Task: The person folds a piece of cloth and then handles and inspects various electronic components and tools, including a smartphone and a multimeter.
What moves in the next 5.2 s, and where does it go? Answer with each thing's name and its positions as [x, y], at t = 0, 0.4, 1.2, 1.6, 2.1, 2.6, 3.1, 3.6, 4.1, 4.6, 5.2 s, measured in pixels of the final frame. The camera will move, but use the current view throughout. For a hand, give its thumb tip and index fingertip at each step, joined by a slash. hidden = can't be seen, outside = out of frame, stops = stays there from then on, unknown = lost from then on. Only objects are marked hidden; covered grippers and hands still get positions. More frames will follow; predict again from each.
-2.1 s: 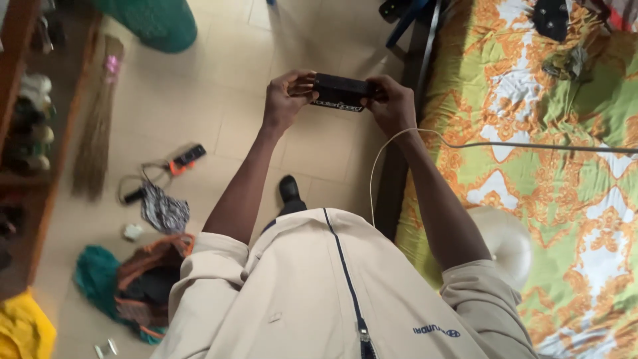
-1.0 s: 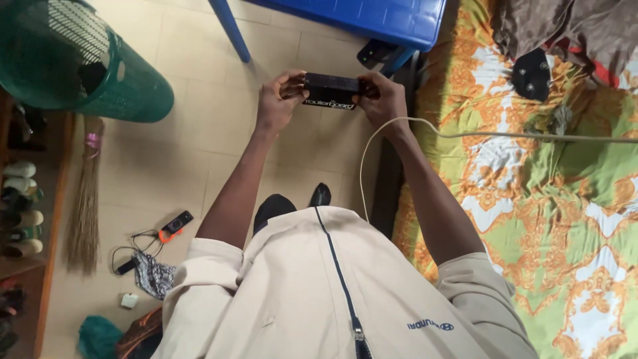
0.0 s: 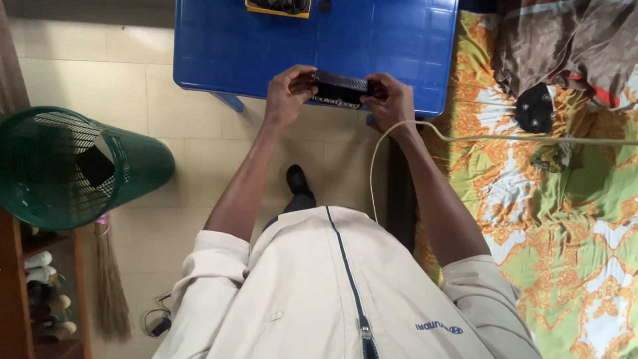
black rectangular case with white lettering: [339, 90] [335, 47] outside outside outside outside outside outside outside outside outside
left hand: [314, 89]/[316, 71] [312, 49]/[309, 28] outside outside outside outside outside outside outside outside outside
right hand: [362, 99]/[368, 80] [355, 55]/[360, 34] outside outside outside outside outside outside outside outside outside

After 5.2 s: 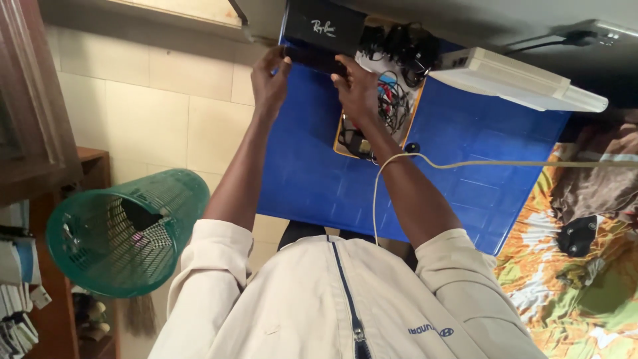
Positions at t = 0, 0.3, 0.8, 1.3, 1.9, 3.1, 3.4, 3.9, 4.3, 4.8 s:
left hand: [288, 57]/[283, 44] [297, 58]/[293, 45] [298, 60]/[296, 41] [288, 79]/[288, 72] [313, 159]/[318, 154] [292, 262]/[296, 255] [332, 307]/[335, 301] outside outside outside
right hand: [332, 76]/[337, 55] [337, 74]/[342, 54] [342, 72]/[347, 46] [362, 88]/[366, 65] [378, 174]/[385, 153] [328, 294]/[333, 282] [344, 344]/[352, 334] outside outside outside

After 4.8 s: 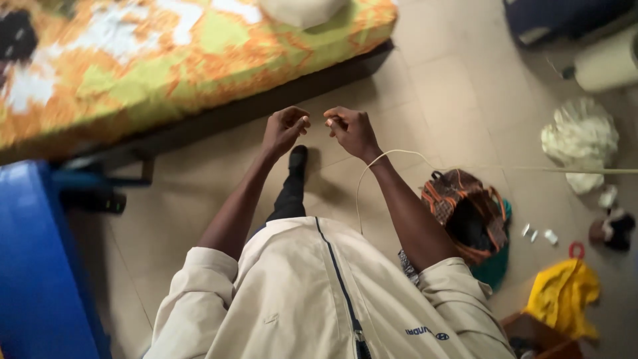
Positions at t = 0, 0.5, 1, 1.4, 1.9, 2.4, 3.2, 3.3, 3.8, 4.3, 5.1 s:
left hand: [307, 117]/[307, 116] [402, 51]/[400, 52] [487, 64]/[488, 66] [559, 80]/[561, 84] [599, 76]/[600, 81] outside outside outside outside outside [626, 48]/[621, 45]
right hand: [329, 121]/[326, 115] [423, 58]/[423, 51] [511, 78]/[509, 75] [576, 96]/[573, 93] [614, 92]/[610, 89] outside outside outside outside outside [600, 64]/[606, 60]

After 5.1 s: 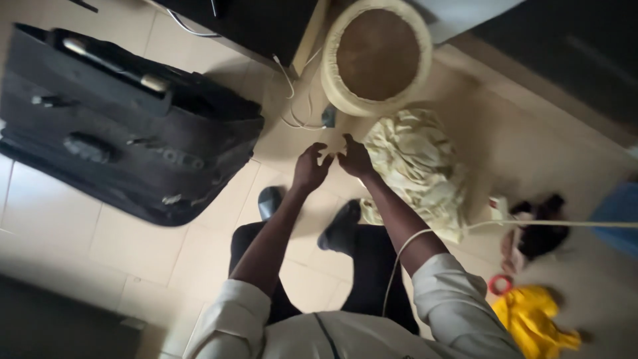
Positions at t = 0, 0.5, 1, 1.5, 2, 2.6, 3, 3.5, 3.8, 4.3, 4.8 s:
green T-shaped pipe fitting: [329, 117] [329, 117] [332, 127] [335, 152] [305, 214] [198, 331] outside outside outside outside outside
left hand: [333, 155]/[326, 146] [329, 143]/[324, 139] [329, 147]/[327, 143] [326, 166]/[312, 148] [284, 205]/[290, 177] [131, 336]/[170, 271] outside outside outside outside outside
right hand: [338, 155]/[344, 134] [330, 136]/[336, 110] [333, 136]/[332, 125] [337, 165]/[360, 125] [318, 237]/[327, 186] [236, 334]/[233, 271] outside outside outside outside outside

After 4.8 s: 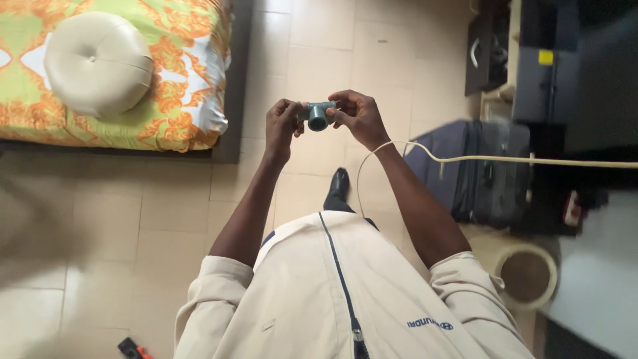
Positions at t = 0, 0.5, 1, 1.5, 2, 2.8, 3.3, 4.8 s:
green T-shaped pipe fitting: [318, 114] [347, 49] outside outside outside outside outside outside
left hand: [302, 104]/[302, 111] [332, 39]/[331, 48] outside outside outside outside outside outside
right hand: [328, 112]/[329, 101] [359, 41]/[359, 32] outside outside outside outside outside outside

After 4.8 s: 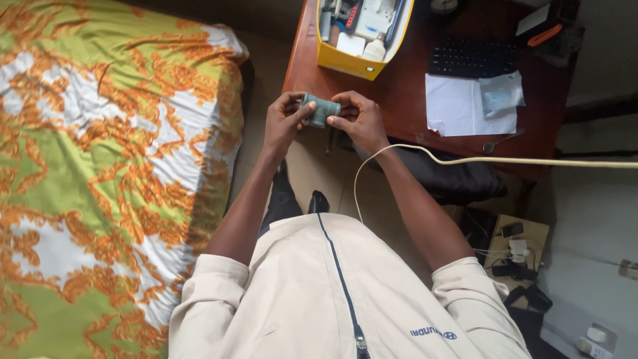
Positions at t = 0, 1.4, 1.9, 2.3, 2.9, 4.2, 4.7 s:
green T-shaped pipe fitting: [320, 110] [350, 3] outside outside outside stops
left hand: [313, 106]/[308, 97] outside outside outside outside outside outside
right hand: [329, 121]/[331, 102] [343, 6]/outside outside outside outside outside outside

